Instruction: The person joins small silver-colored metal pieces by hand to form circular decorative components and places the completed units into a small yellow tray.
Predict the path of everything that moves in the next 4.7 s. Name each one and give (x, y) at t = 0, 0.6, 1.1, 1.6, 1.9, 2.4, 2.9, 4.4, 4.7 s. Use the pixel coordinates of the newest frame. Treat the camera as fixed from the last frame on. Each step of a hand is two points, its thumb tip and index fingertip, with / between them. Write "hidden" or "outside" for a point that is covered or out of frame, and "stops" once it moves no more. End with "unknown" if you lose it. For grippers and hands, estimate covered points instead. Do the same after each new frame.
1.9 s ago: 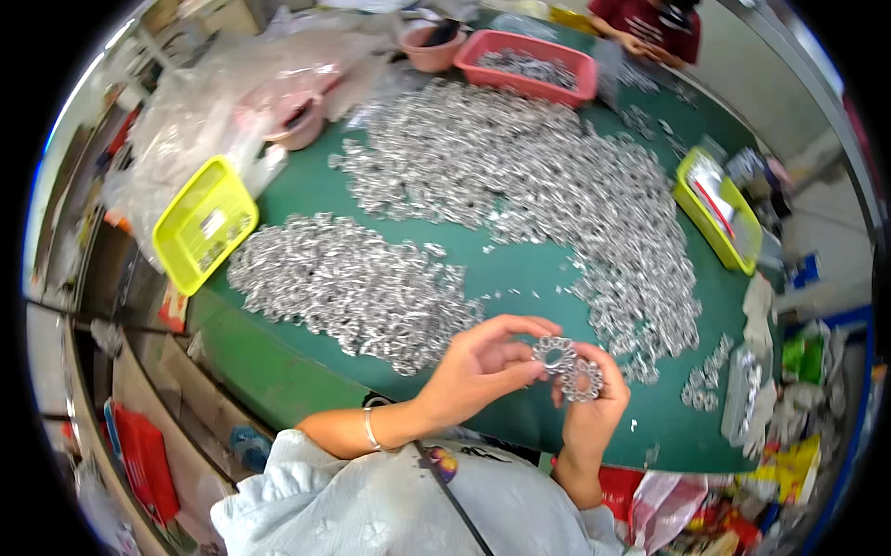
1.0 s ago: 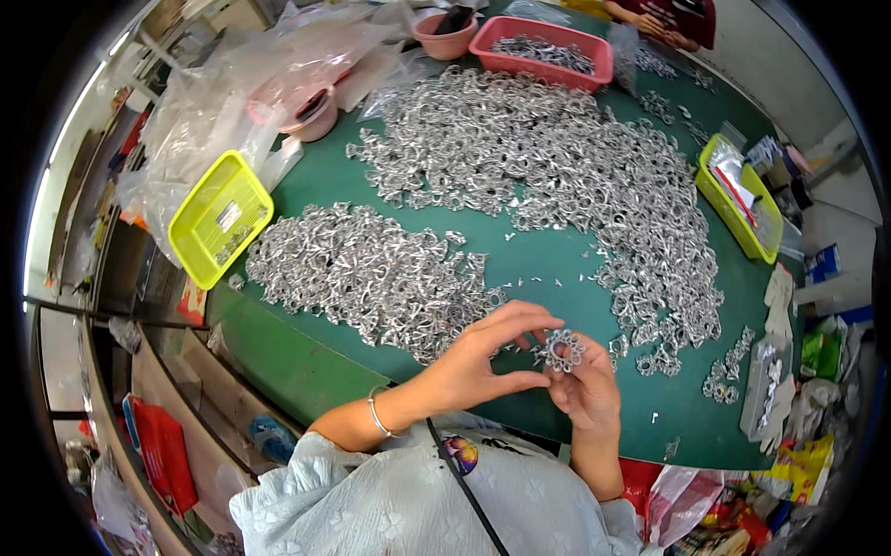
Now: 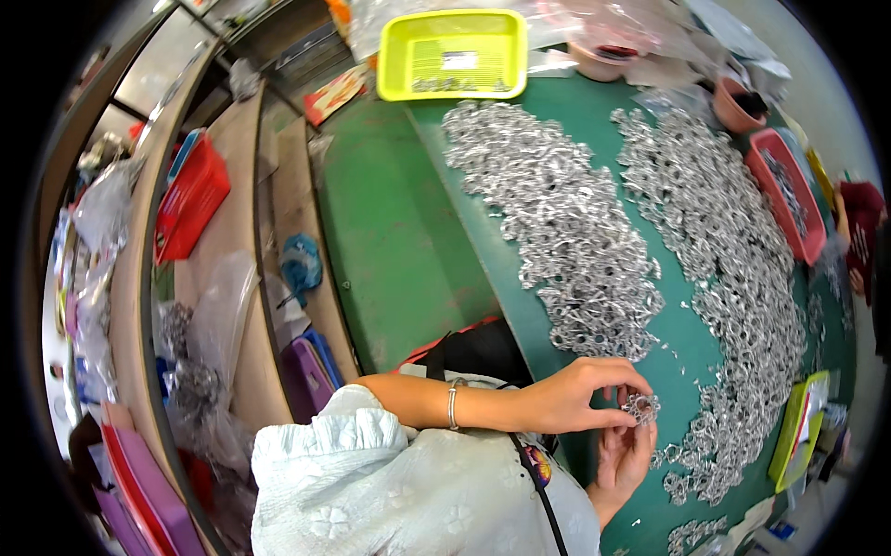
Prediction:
silver flower-shaped metal ring: (640, 407) (553, 375) (498, 351) (532, 294) (659, 344) hidden hidden hidden hidden
left hand: (627, 422)/(646, 394) (534, 389)/(552, 364) (475, 354)/(505, 342) (411, 298)/(428, 290) (419, 294)/(430, 288) (388, 311)/(389, 307) (392, 316)/(391, 319) (395, 333)/(385, 341) (388, 266)/(391, 266)
right hand: (648, 409)/(633, 400) (553, 386)/(560, 387) (496, 368)/(508, 336) (517, 310)/(532, 279) (651, 341)/(673, 336) (445, 255)/(441, 241) (393, 268)/(406, 252) unknown

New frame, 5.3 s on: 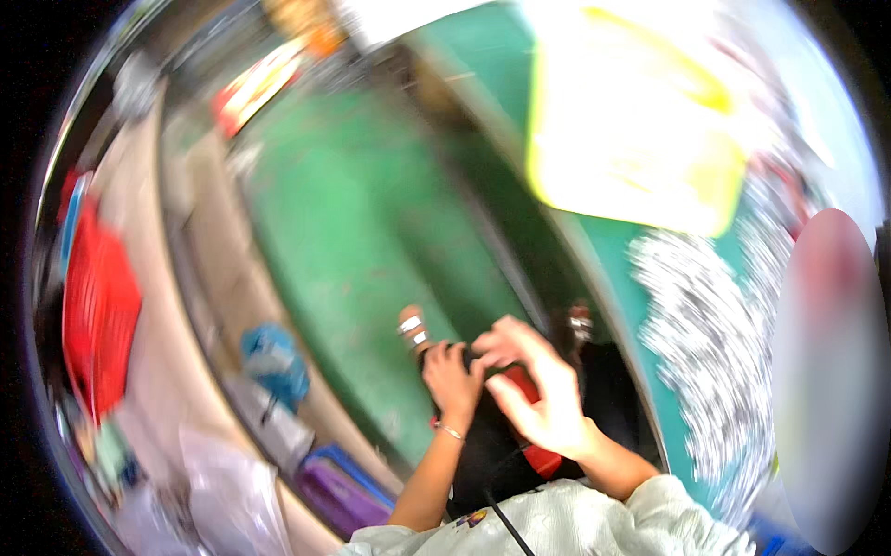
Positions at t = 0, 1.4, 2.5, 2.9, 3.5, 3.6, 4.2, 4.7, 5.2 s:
silver flower-shaped metal ring: hidden (766, 465) (735, 514) (735, 512) (728, 493) (727, 497) (733, 491) (729, 494) (725, 486)
left hand: (477, 365)/(461, 348) (691, 450)/(703, 439) (724, 524)/(748, 501) (723, 519)/(746, 499) (734, 493)/(733, 477) (734, 494)/(732, 482) (739, 484)/(735, 489) (736, 483)/(733, 493) (729, 489)/(730, 482)
right hand: (503, 376)/(515, 321) (768, 473)/(767, 461) (734, 521)/(735, 505) (732, 521)/(739, 506) (718, 506)/(730, 501) (714, 502)/(721, 499) (719, 509)/(721, 505) (721, 511)/(721, 504) (713, 500)/(717, 501)

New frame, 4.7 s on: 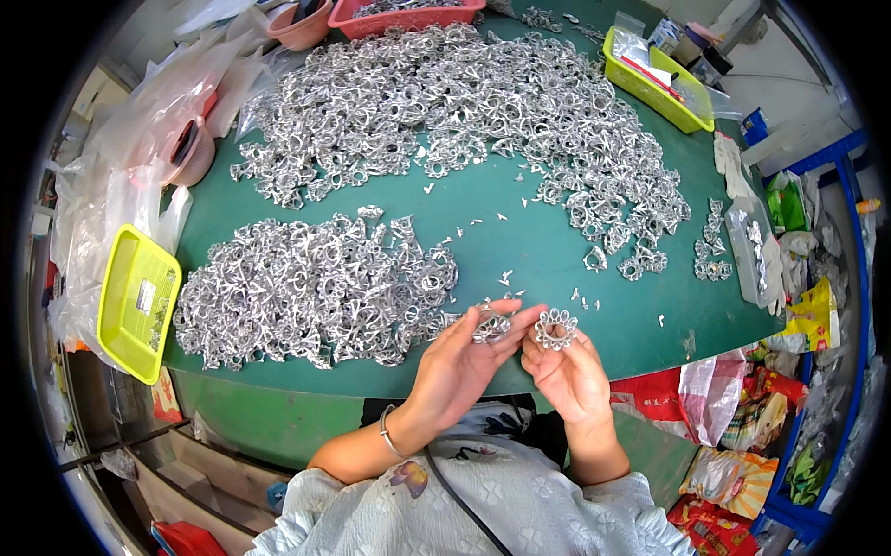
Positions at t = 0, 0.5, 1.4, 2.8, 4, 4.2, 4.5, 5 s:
silver flower-shaped metal ring: (490, 325) (472, 322) hidden hidden hidden hidden hidden hidden
silver flower-shaped metal ring: (555, 328) (501, 321) hidden hidden hidden hidden hidden hidden
silver flower-shaped metal ring: hidden hidden hidden (508, 315) (475, 338) (471, 340) (471, 343) (438, 320)
silver flower-shaped metal ring: hidden hidden hidden (613, 245) (519, 333) (514, 337) (518, 339) (514, 325)
left hand: (470, 307)/(521, 305) (470, 325)/(494, 301) (294, 275)/(255, 247) (488, 322)/(504, 312) (464, 337)/(480, 319) (462, 338)/(479, 319) (463, 341)/(479, 322) (420, 317)/(426, 298)
right hand: (563, 329)/(545, 324) (508, 340)/(517, 335) (603, 282)/(605, 276) (612, 258)/(622, 233) (510, 372)/(523, 300) (509, 375)/(518, 305) (509, 372)/(514, 306) (498, 364)/(511, 295)

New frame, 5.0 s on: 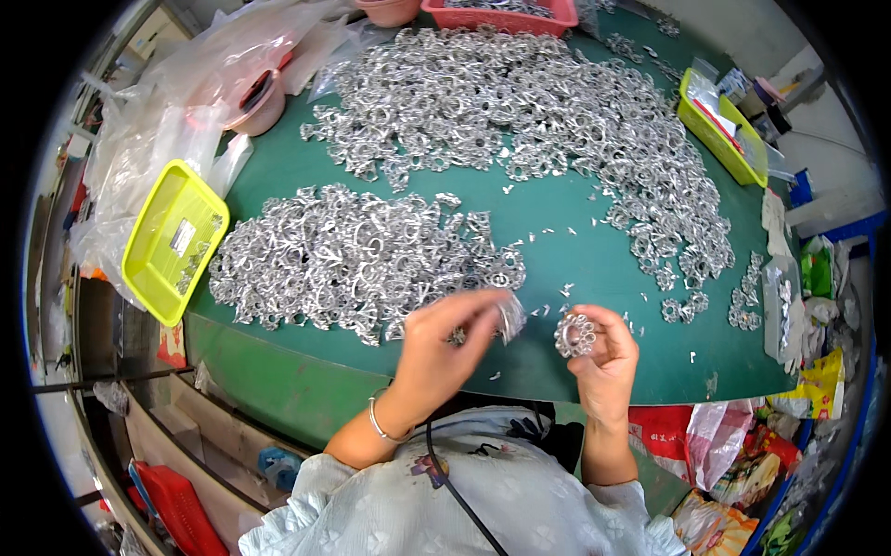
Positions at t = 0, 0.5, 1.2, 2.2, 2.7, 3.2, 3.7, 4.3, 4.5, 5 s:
silver flower-shaped metal ring: (575, 335) (549, 316) (562, 292) (563, 291) (548, 302) hidden hidden hidden hidden hidden
yellow plastic tray with label: (175, 242) (175, 242) (175, 242) (175, 242) (175, 242) (175, 242) (184, 239) (145, 214) (157, 223) (148, 233)
left hand: (491, 311)/(501, 294) (463, 296)/(468, 264) (397, 174)/(392, 170) (445, 297)/(475, 262) (422, 346)/(413, 292) (244, 265)/(229, 246) (190, 292)/(194, 304) (146, 265)/(150, 260) (160, 260)/(164, 258) (152, 283)/(159, 282)
right hand: (553, 369)/(577, 307) (531, 336)/(542, 295) (542, 307)/(554, 276) (550, 304)/(559, 274) (547, 309)/(542, 278) (436, 353)/(422, 316) (560, 298)/(558, 276) (564, 283)/(559, 272) (562, 283)/(558, 274) (556, 280)/(551, 274)

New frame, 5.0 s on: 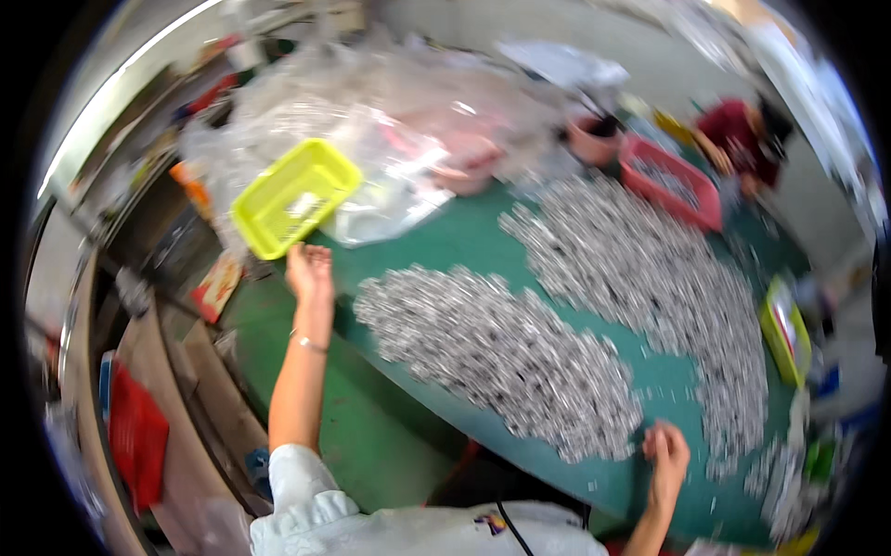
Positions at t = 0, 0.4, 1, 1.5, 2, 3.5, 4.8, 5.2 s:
tangled pair of silver metal rings: hidden hidden hidden (706, 489) (704, 488) (687, 484) (656, 475) (650, 466)
left hand: (298, 240)/(305, 245) (539, 438)/(559, 423) (536, 443)/(551, 427) (657, 501)/(684, 487) (690, 497)/(713, 470) (672, 493)/(690, 467) (632, 469)/(653, 439) (627, 472)/(643, 438)
right hand: (660, 433)/(656, 428) (647, 475)/(669, 450) (694, 482)/(718, 472) (706, 490)/(710, 487) (713, 493)/(709, 480) (698, 493)/(695, 487) (642, 483)/(661, 460) (650, 475)/(646, 452)

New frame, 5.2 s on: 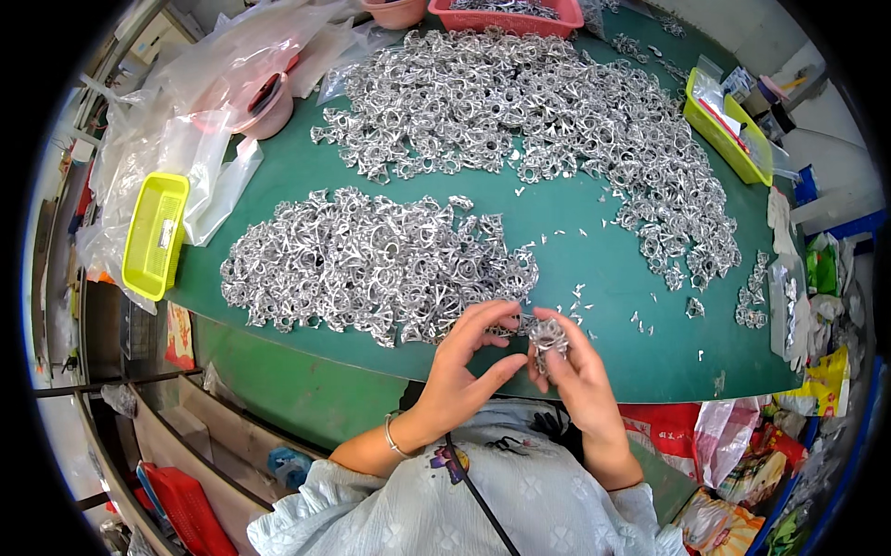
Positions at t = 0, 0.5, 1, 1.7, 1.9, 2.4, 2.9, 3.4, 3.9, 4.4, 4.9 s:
tangled pair of silver metal rings: (547, 338) (564, 353) (558, 353) (558, 353) (554, 356) (565, 379) (594, 430) (631, 441) hidden hidden hidden
red bag with silver lining: (702, 438) (702, 438) (702, 438) (702, 438) (702, 438) (702, 438) (698, 425) (688, 428) (646, 420) stops
left hand: (513, 355)/(514, 306) (532, 356)/(541, 327) (526, 353)/(540, 325) (521, 342)/(541, 319) (521, 350)/(538, 322) (559, 375)/(572, 345) (599, 433)/(613, 416) (637, 444)/(644, 435) (622, 426)/(635, 413) (607, 416)/(611, 415) (597, 425)/(608, 424)
right hand: (550, 351)/(537, 319) (555, 369)/(591, 314) (554, 374)/(578, 330) (551, 380)/(580, 330) (547, 382)/(574, 334) (575, 392)/(609, 355) (699, 435)/(727, 442) (654, 429)/(663, 425) (589, 433)/(593, 429) (587, 391)/(600, 367) (558, 326)/(549, 287)

